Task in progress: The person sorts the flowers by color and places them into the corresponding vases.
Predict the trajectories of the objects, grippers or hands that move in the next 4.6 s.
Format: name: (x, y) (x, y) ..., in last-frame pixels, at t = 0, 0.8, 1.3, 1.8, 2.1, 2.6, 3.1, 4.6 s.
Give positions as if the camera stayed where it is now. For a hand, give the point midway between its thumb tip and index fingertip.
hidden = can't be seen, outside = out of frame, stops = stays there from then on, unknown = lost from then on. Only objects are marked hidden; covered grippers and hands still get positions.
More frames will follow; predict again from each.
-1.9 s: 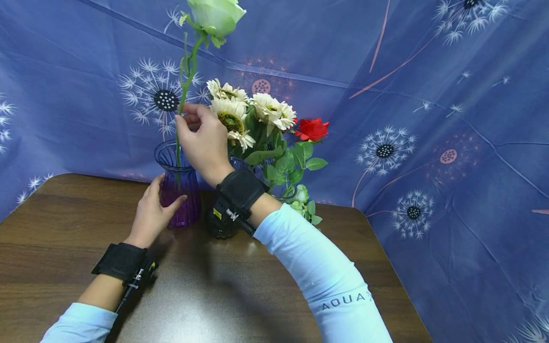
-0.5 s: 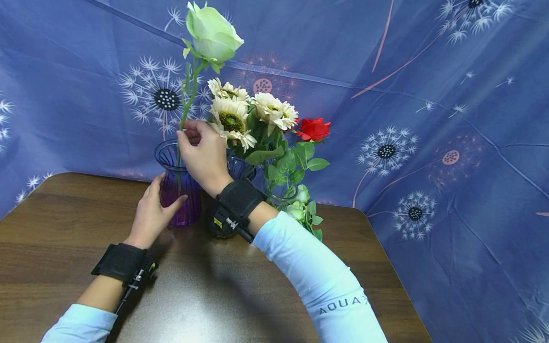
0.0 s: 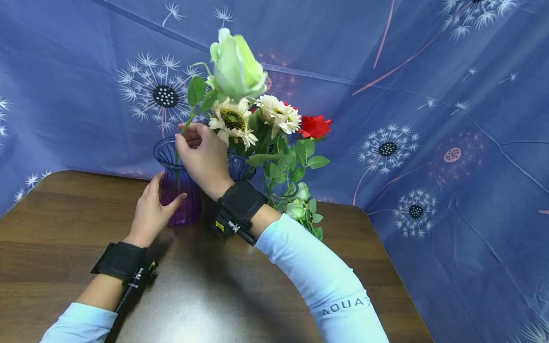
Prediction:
pale green rose: (230, 74) (181, 140) (200, 141) stops
right hand: (180, 130) (195, 157) (230, 180) (310, 180) (325, 210) (332, 239) (328, 245) (324, 246)

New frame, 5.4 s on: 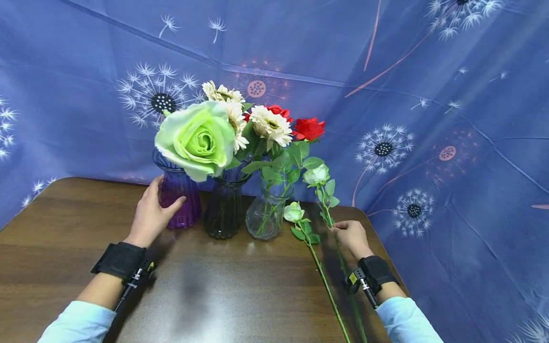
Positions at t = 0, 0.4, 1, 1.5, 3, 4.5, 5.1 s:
pale green rose: (320, 183) (343, 159) (371, 118) (386, 82) (263, 57) hidden (230, 67)
right hand: (340, 230) (355, 211) (366, 178) (359, 154) (277, 34) unknown

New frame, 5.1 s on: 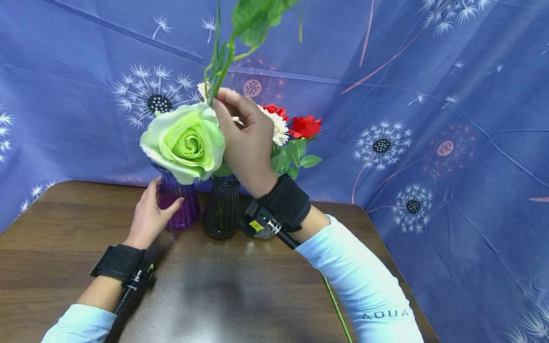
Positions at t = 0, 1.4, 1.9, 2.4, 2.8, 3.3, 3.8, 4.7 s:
pale green rose: (223, 67) (228, 64) (213, 70) (197, 81) (190, 86) (186, 79) (172, 79) (195, 71)
right hand: (218, 97) (194, 139) (192, 140) (187, 145) (185, 146) (182, 144) (178, 144) (184, 159)

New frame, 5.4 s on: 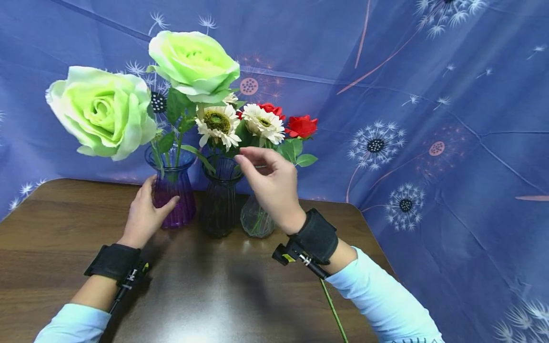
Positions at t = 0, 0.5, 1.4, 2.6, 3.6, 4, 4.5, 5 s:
pale green rose: (333, 307) (333, 307) (333, 307) (333, 307) (290, 210) (311, 187) (362, 145) (403, 98)
right hand: (243, 156) (307, 167) (328, 219) (318, 244) (312, 254) (326, 235) (353, 200) (345, 173)

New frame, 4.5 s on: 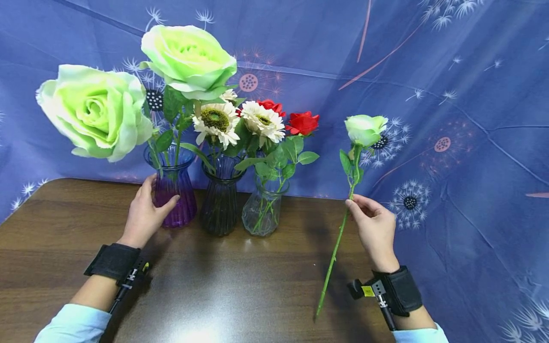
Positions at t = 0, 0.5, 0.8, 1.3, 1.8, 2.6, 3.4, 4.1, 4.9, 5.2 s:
pale green rose: (361, 143) (393, 89) (371, 54) (285, 76) (257, 52) (235, 53) (237, 27) (218, 34) (188, 68) (190, 79)
right hand: (355, 199) (346, 171) (320, 146) (274, 102) (251, 65) (233, 59) (213, 91) (196, 111) (180, 128) (181, 133)

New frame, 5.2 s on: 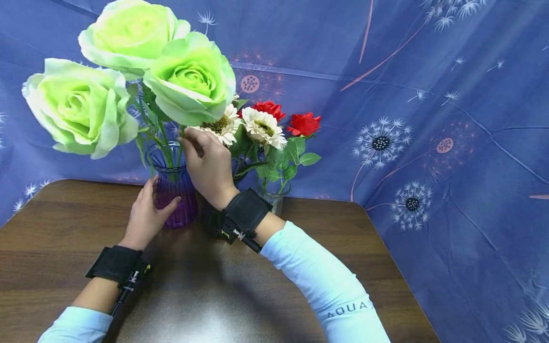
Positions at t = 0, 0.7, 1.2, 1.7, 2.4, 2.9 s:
pale green rose: (191, 81) (180, 104) (179, 111) (189, 119) stops
right hand: (183, 135) (180, 147) (179, 152) (187, 162) (181, 159) (180, 158)

